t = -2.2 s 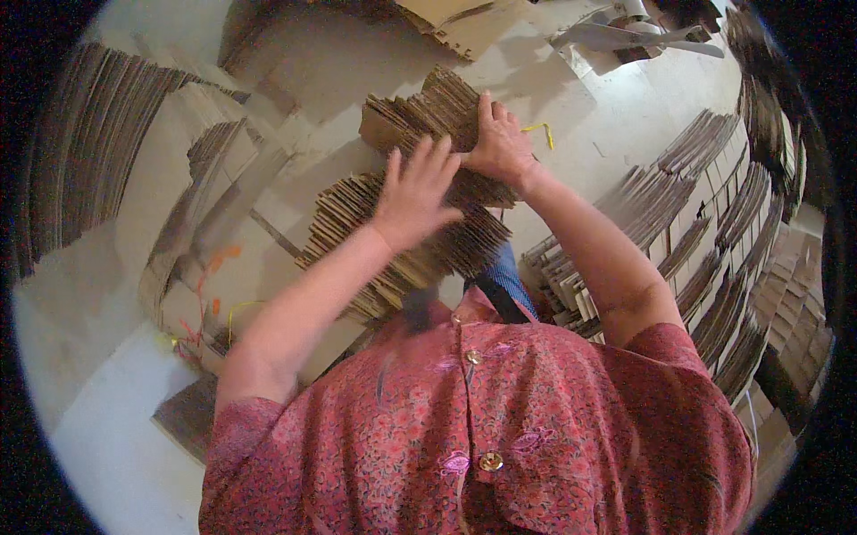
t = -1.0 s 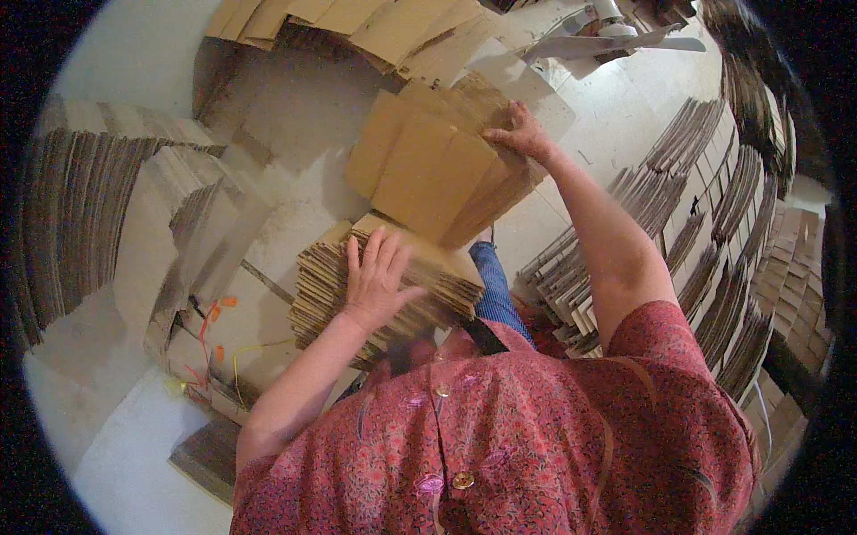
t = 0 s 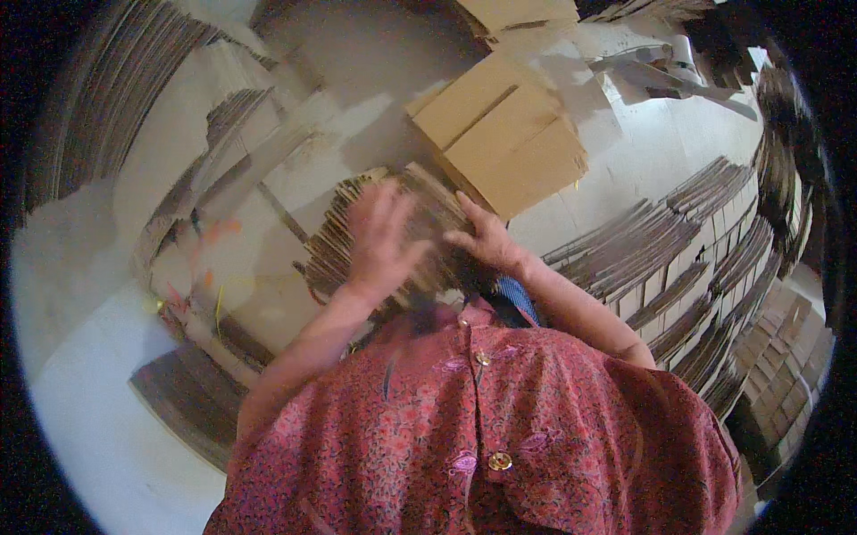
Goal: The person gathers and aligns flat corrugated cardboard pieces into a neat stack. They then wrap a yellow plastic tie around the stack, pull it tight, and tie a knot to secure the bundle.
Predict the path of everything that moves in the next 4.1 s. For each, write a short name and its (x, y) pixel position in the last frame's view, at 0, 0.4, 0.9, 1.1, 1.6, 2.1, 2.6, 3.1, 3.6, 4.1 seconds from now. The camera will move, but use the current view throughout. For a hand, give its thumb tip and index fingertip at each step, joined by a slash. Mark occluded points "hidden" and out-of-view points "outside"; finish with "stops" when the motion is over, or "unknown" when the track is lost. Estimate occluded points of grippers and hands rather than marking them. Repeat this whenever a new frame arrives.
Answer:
thick stack of corrugated cardboard pieces: (402, 241) (388, 244) (382, 242) (333, 230) (368, 234) (375, 239) (369, 228) (354, 212) (365, 254) (375, 226)
left hand: (416, 242)/(405, 195) (346, 286)/(373, 275) (338, 271)/(365, 256) (324, 306)/(328, 283) (311, 272)/(334, 251) (312, 268)/(335, 252) (319, 256)/(342, 241) (301, 237)/(329, 218) (315, 265)/(343, 256) (330, 253)/(351, 238)
right hand: (448, 235)/(458, 194) (441, 225)/(444, 196) (444, 175)/(424, 185) (430, 185)/(397, 169) (435, 165)/(414, 160) (432, 179)/(416, 174) (430, 172)/(415, 176) (432, 153)/(415, 167) (407, 171)/(400, 189) (404, 172)/(411, 179)

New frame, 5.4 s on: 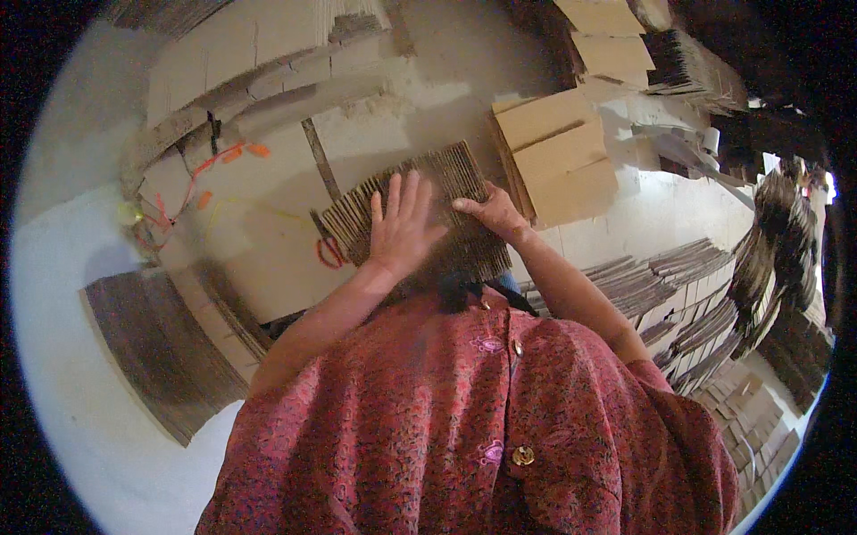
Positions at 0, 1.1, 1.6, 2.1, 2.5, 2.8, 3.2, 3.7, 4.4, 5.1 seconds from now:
left hand: (441, 226)/(425, 182) (344, 236)/(323, 217) (342, 237)/(323, 220) (338, 237)/(314, 219) (335, 242)/(307, 220) (333, 240)/(325, 225) (338, 241)/(327, 227) (336, 242)/(329, 224) (341, 236)/(330, 217) (349, 234)/(329, 217)
right hand: (457, 204)/(468, 185) (479, 188)/(490, 186) stops

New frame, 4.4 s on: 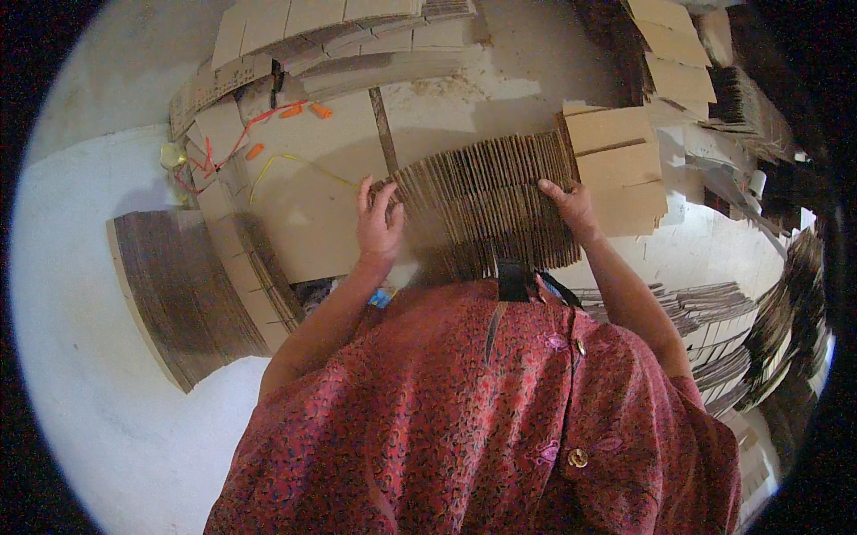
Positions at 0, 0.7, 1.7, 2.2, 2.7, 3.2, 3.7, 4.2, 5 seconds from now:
left hand: (396, 205)/(389, 185) (405, 205)/(388, 184) (402, 208)/(400, 187) (413, 205)/(397, 186) (415, 205)/(410, 185) (426, 202)/(406, 185) (422, 202)/(404, 185) (421, 203)/(420, 184) (432, 200)/(415, 182)

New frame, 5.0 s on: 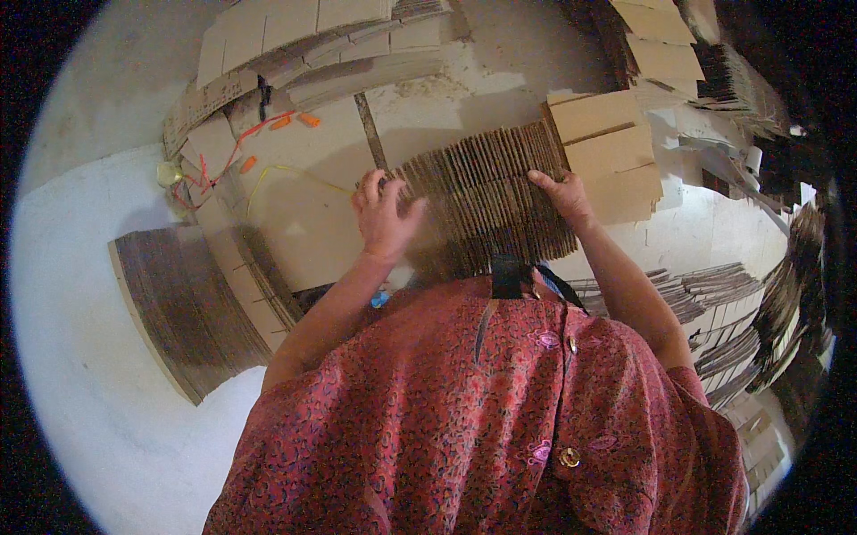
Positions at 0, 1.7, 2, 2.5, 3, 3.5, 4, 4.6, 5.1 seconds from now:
left hand: (421, 201)/(402, 184) (431, 197)/(423, 182) (435, 196)/(424, 179) (439, 193)/(431, 177) (442, 190)/(441, 171) (450, 187)/(438, 171) (451, 186)/(445, 166) (458, 181)/(456, 161) (466, 176)/(458, 151)

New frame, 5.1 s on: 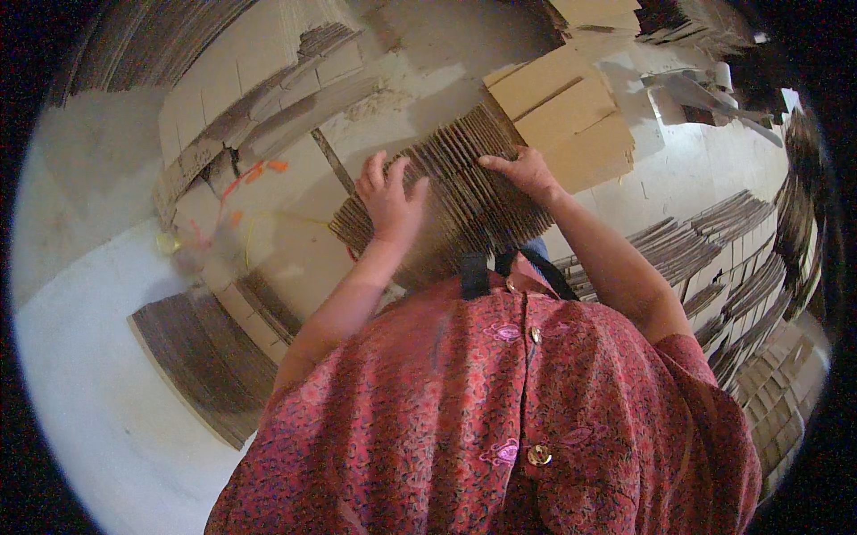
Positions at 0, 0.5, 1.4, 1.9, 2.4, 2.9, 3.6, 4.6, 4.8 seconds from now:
left hand: (423, 181)/(408, 159) (431, 172)/(419, 159) (437, 169)/(424, 153) (441, 169)/(434, 154) (447, 164)/(442, 145) (458, 155)/(445, 143) (465, 151)/(452, 138) (473, 142)/(459, 131) (470, 145)/(462, 128)

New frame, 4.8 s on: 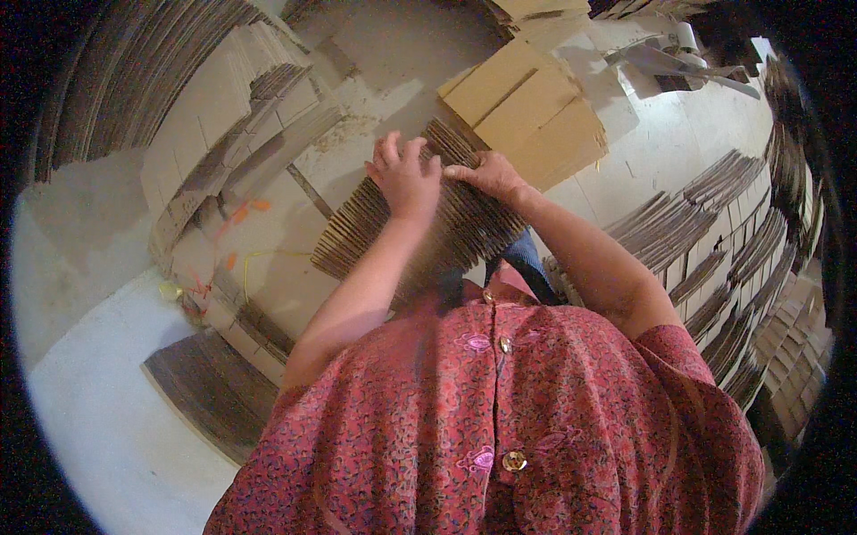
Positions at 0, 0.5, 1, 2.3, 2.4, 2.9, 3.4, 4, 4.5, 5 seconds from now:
left hand: (435, 159)/(424, 145) (439, 158)/(426, 150) (451, 153)/(423, 150) (433, 157)/(414, 155) (430, 158)/(413, 156) (424, 161)/(410, 158) (419, 164)/(415, 151) (422, 163)/(425, 154) (445, 152)/(425, 153) (424, 163)/(416, 140)
right hand: (447, 173)/(472, 173) (447, 172)/(469, 171) (450, 168)/(471, 173) (470, 139)/(474, 166) (470, 139)/(474, 165) (469, 137)/(474, 165) (467, 137)/(472, 163) (467, 141)/(473, 161) (470, 154)/(462, 140) (468, 143)/(470, 164)

